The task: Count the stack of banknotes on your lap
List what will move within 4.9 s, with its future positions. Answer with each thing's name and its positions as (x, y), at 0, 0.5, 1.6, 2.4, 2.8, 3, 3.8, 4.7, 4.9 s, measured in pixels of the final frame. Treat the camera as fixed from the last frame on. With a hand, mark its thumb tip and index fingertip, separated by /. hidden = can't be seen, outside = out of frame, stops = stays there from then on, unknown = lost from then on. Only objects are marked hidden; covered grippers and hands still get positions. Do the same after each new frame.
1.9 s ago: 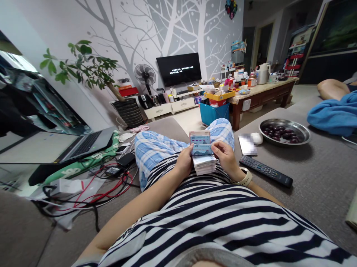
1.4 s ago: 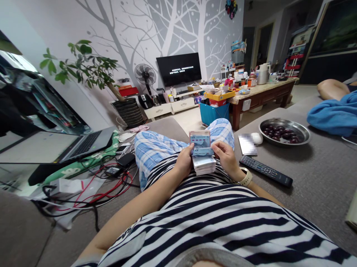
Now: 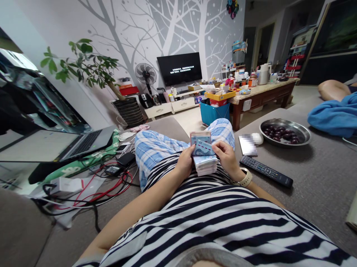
stack of banknotes: (204, 154) (203, 154) (204, 151) (202, 147) (204, 150) (202, 153) stops
left hand: (197, 144)/(200, 147) (197, 145)/(199, 146) (199, 140)/(200, 143) (194, 137)/(198, 143) (197, 141)/(199, 144) (198, 144)/(199, 146) (196, 144)/(199, 144) (197, 146)/(199, 145) (197, 146)/(200, 144)
right hand: (212, 146)/(214, 152) (212, 145)/(214, 152) (214, 145)/(213, 151) (206, 135)/(207, 141) (211, 140)/(211, 146) (212, 142)/(211, 149) stops

